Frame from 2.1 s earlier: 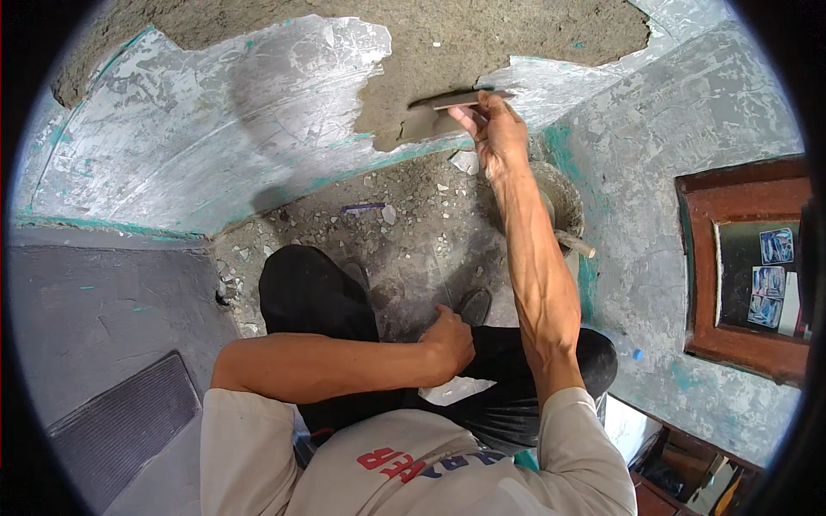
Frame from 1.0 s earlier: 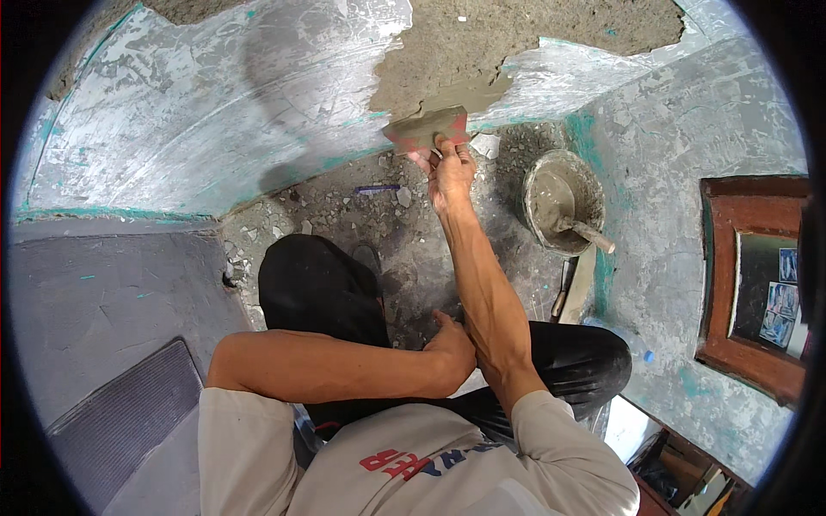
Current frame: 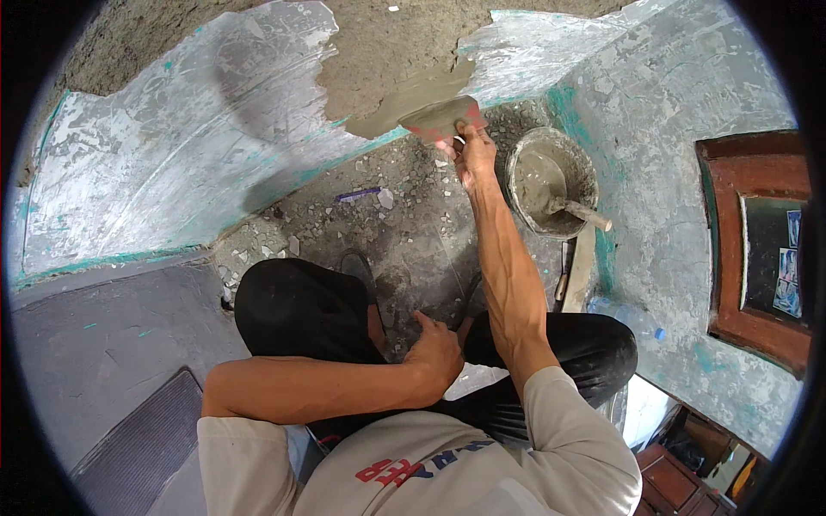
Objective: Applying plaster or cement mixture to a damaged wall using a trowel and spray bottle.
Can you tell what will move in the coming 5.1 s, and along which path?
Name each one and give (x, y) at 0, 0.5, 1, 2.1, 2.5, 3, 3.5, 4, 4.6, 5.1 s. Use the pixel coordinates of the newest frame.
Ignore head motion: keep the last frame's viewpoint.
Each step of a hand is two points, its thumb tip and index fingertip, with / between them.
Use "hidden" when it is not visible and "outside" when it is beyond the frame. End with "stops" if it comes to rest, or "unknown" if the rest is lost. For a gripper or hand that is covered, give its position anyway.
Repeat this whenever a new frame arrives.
wide red plastic scraper: (441, 120) (468, 142) (412, 111) (414, 146) (446, 125) (457, 122) (423, 73) (443, 95) (416, 151) (399, 135)
left hand: (437, 366)/(438, 348) (433, 369)/(436, 351) (436, 370)/(438, 352) (430, 370)/(433, 354) (433, 369)/(436, 349) (432, 367)/(436, 348) (431, 368)/(461, 325) (427, 370)/(460, 329) (432, 367)/(434, 350) (432, 369)/(435, 350)
right hand: (461, 124)/(458, 118) (490, 156)/(484, 151) (423, 105)/(419, 105) (438, 156)/(431, 152) (464, 128)/(460, 123) (484, 136)/(477, 132) (453, 75)/(445, 76) (468, 97)/(460, 99) (432, 159)/(430, 152) (425, 142)/(422, 138)

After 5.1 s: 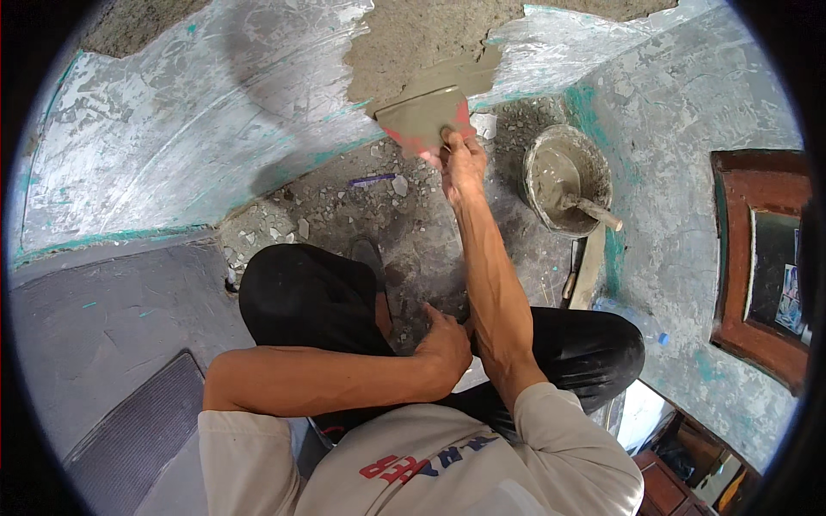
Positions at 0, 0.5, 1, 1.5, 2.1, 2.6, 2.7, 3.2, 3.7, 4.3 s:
wide red plastic scraper: (423, 121) (420, 120) (461, 131) (463, 127) (421, 117) (370, 164) (396, 153) (419, 115) (499, 141) (436, 194)
left hand: (443, 360)/(447, 341) (441, 365)/(445, 347) (439, 362)/(442, 344) (437, 358)/(440, 339) (412, 368)/(413, 349) (403, 375)/(401, 359) (408, 370)/(405, 354) (449, 281)/(444, 233) (497, 229)/(487, 183) (413, 213)/(407, 204)
right hand: (450, 130)/(446, 126) (435, 126)/(432, 119) (476, 139)/(473, 133) (485, 139)/(479, 135) (409, 152)/(414, 139) (371, 187)/(378, 171) (395, 170)/(399, 163) (447, 134)/(446, 134) (523, 181)/(514, 184) (619, 201)/(621, 191)

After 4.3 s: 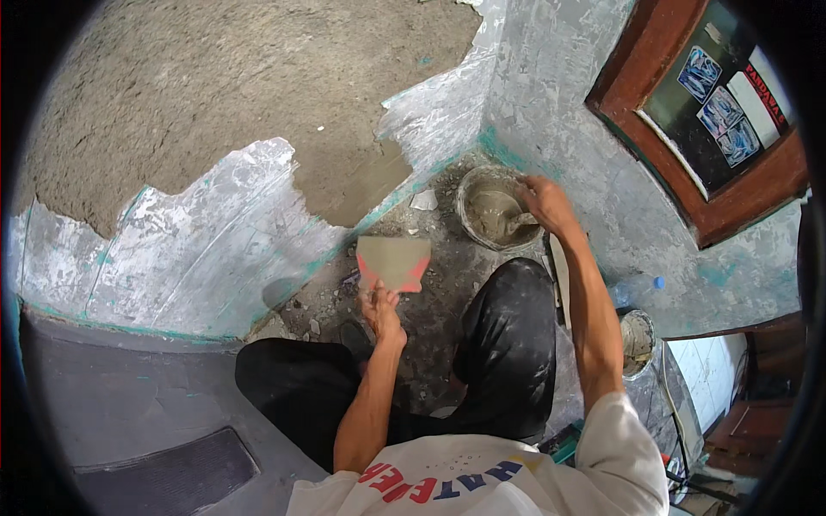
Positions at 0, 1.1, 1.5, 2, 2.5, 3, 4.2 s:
wide red plastic scraper: (392, 263) (413, 272) (422, 269) (433, 262) (450, 228) (501, 211) (428, 196)
wooden-handled trowel: (519, 222) (516, 218) (512, 228) (508, 222) (516, 209) (544, 217) (516, 221)
left hand: (379, 282)/(376, 279) (395, 287)/(395, 286) (403, 285)/(402, 283) (412, 274)/(411, 272) (430, 236)/(429, 239) (480, 216)/(474, 215) (423, 221)/(418, 224)
right hand: (520, 194)/(523, 187) (529, 217)/(530, 212) (515, 237)/(520, 222) (521, 225)/(528, 213) (541, 223)/(549, 213) (547, 237)/(553, 221) (470, 215)/(465, 215)

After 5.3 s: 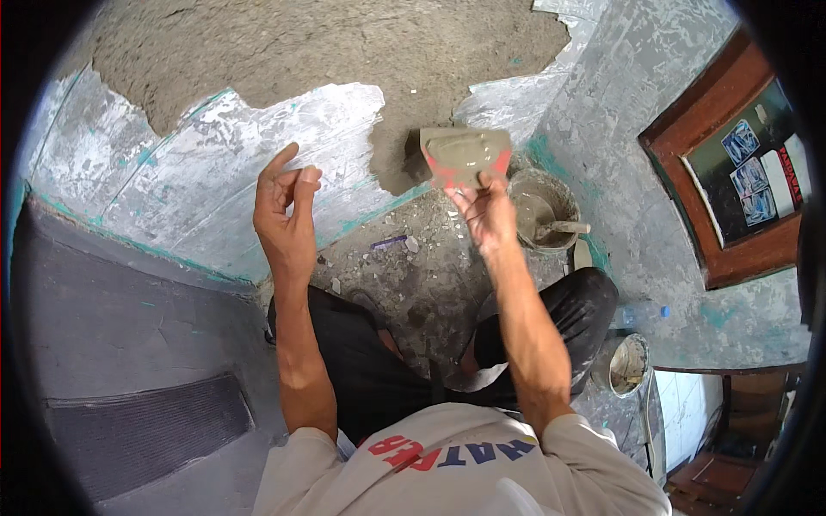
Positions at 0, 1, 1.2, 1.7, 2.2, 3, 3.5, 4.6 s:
wide red plastic scraper: (466, 157) (418, 184) (413, 182) (403, 157) (368, 125) (387, 198) (414, 192) (384, 186)
left hand: (309, 175)/(302, 159) (323, 178)/(326, 181) (325, 180)/(328, 181) (325, 181)/(329, 180) (313, 181)/(292, 152) (299, 185)/(276, 155) (304, 189)/(277, 159) (314, 191)/(295, 159)
right hand: (482, 177)/(475, 170) (441, 185)/(435, 182) (436, 182)/(429, 180) (415, 147)/(407, 151) (337, 141)/(357, 140) (398, 199)/(394, 203) (424, 202)/(420, 199) (388, 189)/(385, 192)

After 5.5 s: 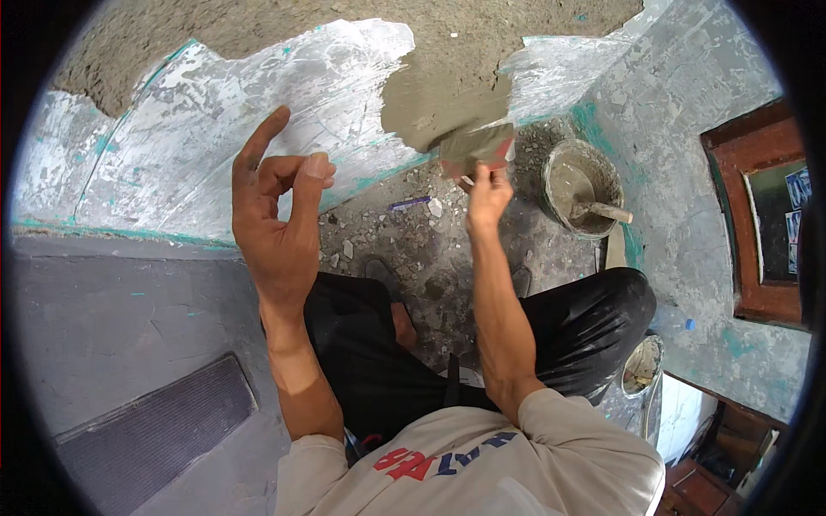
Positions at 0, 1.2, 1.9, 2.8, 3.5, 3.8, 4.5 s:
wide red plastic scraper: (476, 150) (441, 156) (487, 132) (529, 188) (558, 188) (541, 172) (579, 191)
wooden-handled trowel: (592, 208) (592, 208) (592, 208) (590, 208) (609, 218) stops
small metal putty knife: hidden hidden hidden hidden hidden (618, 260) (598, 290)
left hand: (321, 160)/(299, 124) (338, 168)/(312, 118) (475, 186)/(482, 179) (510, 196)/(505, 196) (543, 190)/(542, 183) (519, 180)/(519, 177) (554, 192)/(553, 190)
right hand: (486, 160)/(482, 154) (465, 163)/(460, 159) (516, 170)/(509, 173) (594, 211)/(597, 202) (602, 232)/(605, 227) (609, 263)/(608, 262) (586, 302)/(593, 302)

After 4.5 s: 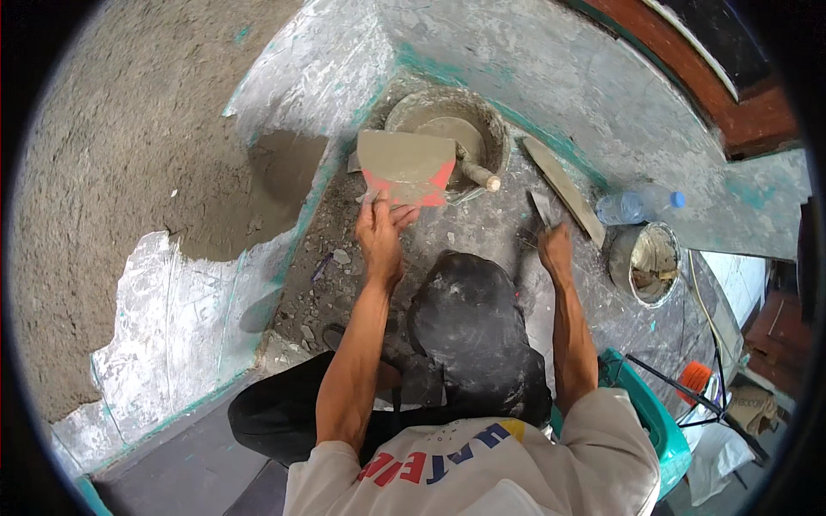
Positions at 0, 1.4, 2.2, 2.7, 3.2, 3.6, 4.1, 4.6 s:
wide red plastic scraper: (405, 168) (399, 164) (418, 174) (401, 178) (419, 166) (400, 145) (366, 162) (348, 217)
small metal putty knife: (543, 210) (457, 152) (443, 148) (458, 159) (435, 173) (491, 132) (459, 135) (431, 131)
left hand: (374, 199)/(381, 190) (371, 180)/(378, 180) (382, 173)/(390, 174) (370, 183)/(374, 188) (392, 174)/(399, 178) (376, 187)/(383, 158) (352, 203)/(347, 183) (330, 246)/(338, 239)
right hand: (538, 232)/(547, 226) (477, 157)/(481, 153) (467, 176)/(469, 165) (470, 172)/(481, 165) (458, 200)/(461, 190) (517, 161)/(517, 155) (478, 141)/(484, 137) (456, 134)/(457, 129)

